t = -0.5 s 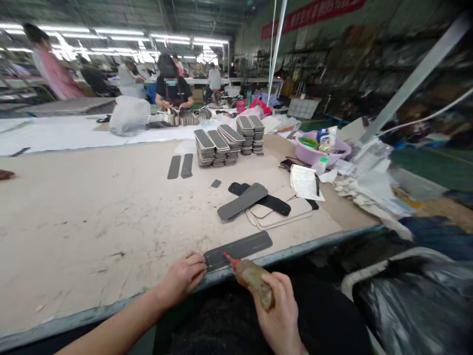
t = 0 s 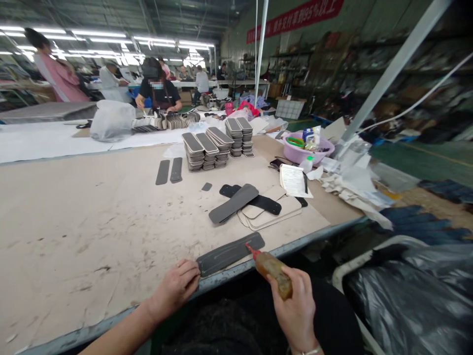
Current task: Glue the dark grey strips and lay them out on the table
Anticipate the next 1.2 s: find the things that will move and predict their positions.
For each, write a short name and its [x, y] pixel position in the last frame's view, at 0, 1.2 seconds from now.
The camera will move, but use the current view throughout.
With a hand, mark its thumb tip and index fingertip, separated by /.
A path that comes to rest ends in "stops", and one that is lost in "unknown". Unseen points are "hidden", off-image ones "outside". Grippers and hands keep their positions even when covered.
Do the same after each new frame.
glue bottle with red nozzle: [272, 269] [292, 263]
right hand: [273, 278]/[282, 270] [293, 269]/[304, 264]

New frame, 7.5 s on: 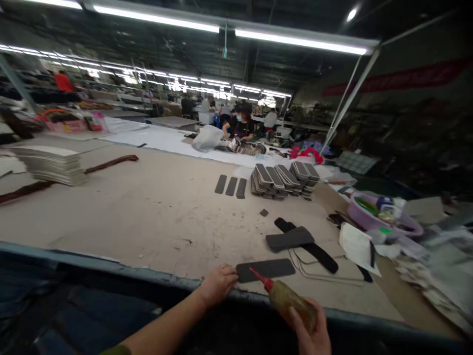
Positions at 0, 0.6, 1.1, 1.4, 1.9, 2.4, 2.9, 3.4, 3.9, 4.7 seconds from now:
glue bottle with red nozzle: [290, 302] [270, 291] [293, 290] [311, 288] [301, 294] [274, 298] [307, 301] [288, 295] [313, 293] [327, 295]
right hand: [294, 309]/[301, 303] [276, 300]/[279, 291] [298, 300]/[301, 293] [314, 294]/[321, 292] [302, 300]/[312, 295] [278, 305]/[282, 296] [311, 307]/[317, 302] [294, 305]/[299, 296] [316, 300]/[322, 295] [329, 301]/[337, 299]

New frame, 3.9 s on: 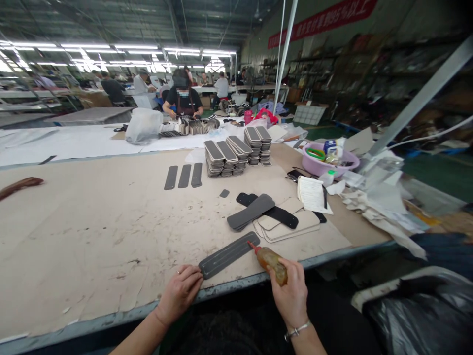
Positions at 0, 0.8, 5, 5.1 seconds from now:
glue bottle with red nozzle: [271, 262] [283, 259] hidden [298, 288]
dark grey strip: [230, 254] [230, 256] [156, 182] [156, 182]
left hand: [200, 278]/[205, 278] [201, 279]/[205, 277] [239, 225]/[238, 227] [238, 224]/[237, 228]
right hand: [274, 269]/[279, 261] [285, 264]/[292, 259] unknown

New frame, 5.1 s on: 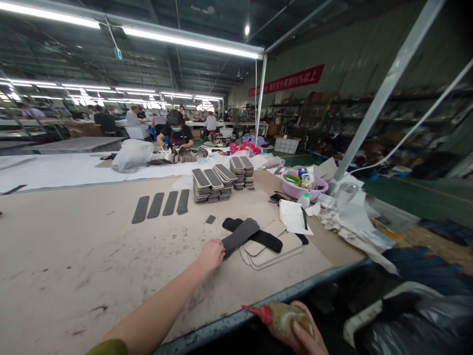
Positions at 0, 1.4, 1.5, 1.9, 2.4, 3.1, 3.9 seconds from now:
glue bottle with red nozzle: [285, 320] [259, 322] [248, 319] [234, 321] [215, 331] [270, 308] [215, 332]
dark grey strip: [239, 237] [220, 289] [221, 291] [220, 298] stops
left hand: [223, 252]/[222, 256] [195, 326]/[194, 323] [191, 325]/[191, 324] [184, 329]/[192, 326] [181, 328]/[188, 330] [182, 326]/[189, 325] [182, 328]/[187, 329]
right hand: [297, 325]/[294, 307] [266, 327]/[273, 309] [252, 326]/[262, 308] [235, 330]/[246, 311] [222, 340]/[226, 326] [269, 314]/[280, 306] [218, 340]/[226, 324]

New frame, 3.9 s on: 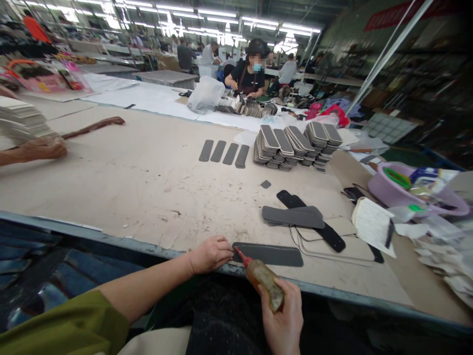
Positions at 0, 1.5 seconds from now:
glue bottle with red nozzle: [263, 281] [313, 290]
right hand: [266, 289]/[275, 282] [312, 296]/[326, 295]

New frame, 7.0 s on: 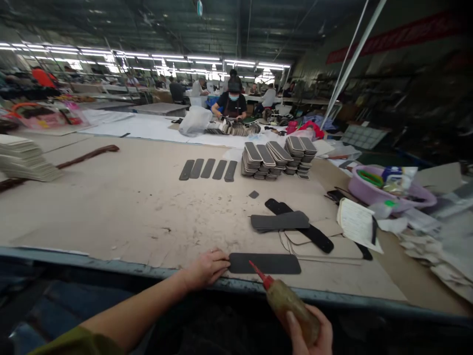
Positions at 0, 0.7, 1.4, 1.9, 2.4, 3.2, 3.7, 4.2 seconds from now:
glue bottle with red nozzle: [290, 307] [269, 287] [322, 297] [261, 289] [280, 304] [279, 292] [309, 298] [306, 300]
dark grey strip: [265, 263] [262, 262] [261, 262] [262, 262] [263, 261] [262, 260] [256, 259] [262, 261]
right hand: [291, 311]/[303, 307] [274, 296]/[281, 291] [323, 303]/[338, 306] [266, 295]/[274, 288] [283, 309]/[293, 304] [288, 303]/[293, 296] [312, 305]/[324, 303] [312, 308]/[323, 306]

